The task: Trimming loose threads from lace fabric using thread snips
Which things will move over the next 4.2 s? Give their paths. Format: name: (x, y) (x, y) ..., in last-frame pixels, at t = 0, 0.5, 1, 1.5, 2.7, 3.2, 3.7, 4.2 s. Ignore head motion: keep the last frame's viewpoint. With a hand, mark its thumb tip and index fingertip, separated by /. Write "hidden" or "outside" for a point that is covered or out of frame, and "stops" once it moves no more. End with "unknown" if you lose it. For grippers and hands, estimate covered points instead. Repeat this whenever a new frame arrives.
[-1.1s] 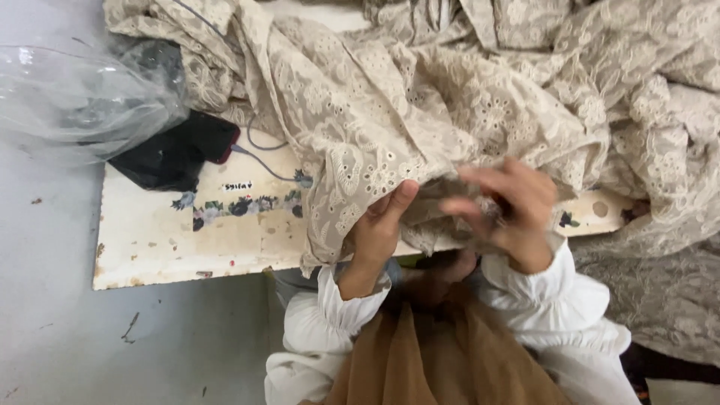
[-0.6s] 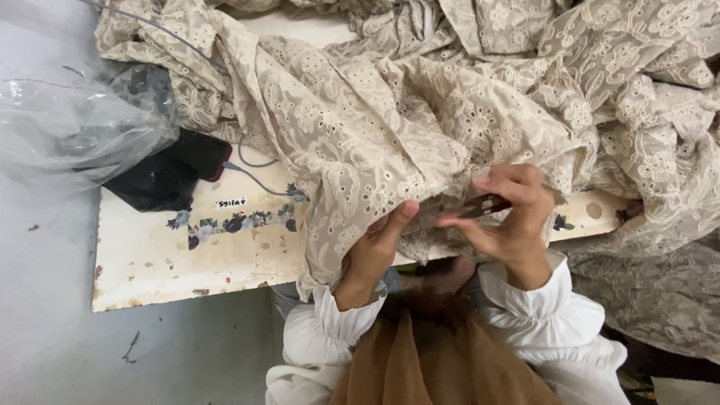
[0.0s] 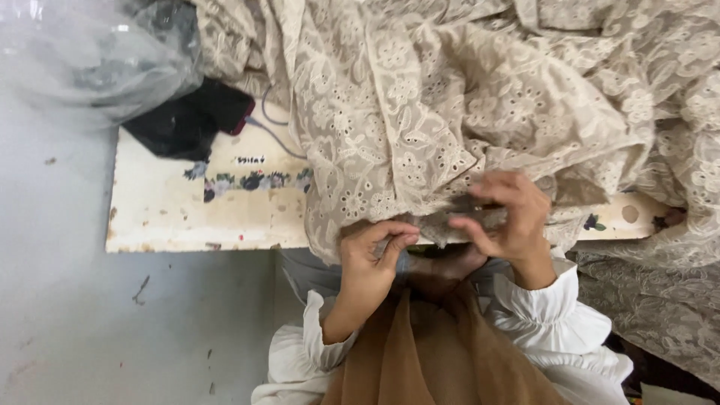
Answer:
beige embroidered lace garment: (433, 124) (422, 128) (427, 132) (432, 133) (465, 140) (447, 143) (432, 141) (414, 127)
dark metal thread snips: (475, 202) (462, 211) (523, 158) (574, 143) (565, 245) (576, 233) (575, 261) (449, 232)
left hand: (418, 232)/(421, 231) (394, 238)/(398, 235) (379, 152)/(382, 173) (390, 153)/(371, 138) (434, 218)/(446, 231) (324, 99)/(322, 100) (414, 197)/(424, 183) (264, 127)/(278, 113)
right hand: (449, 209)/(468, 185) (438, 215)/(444, 205) (491, 149)/(481, 157) (510, 142)/(508, 138) (548, 196)/(535, 209) (548, 188)/(577, 189) (540, 247)/(547, 221) (435, 203)/(451, 193)

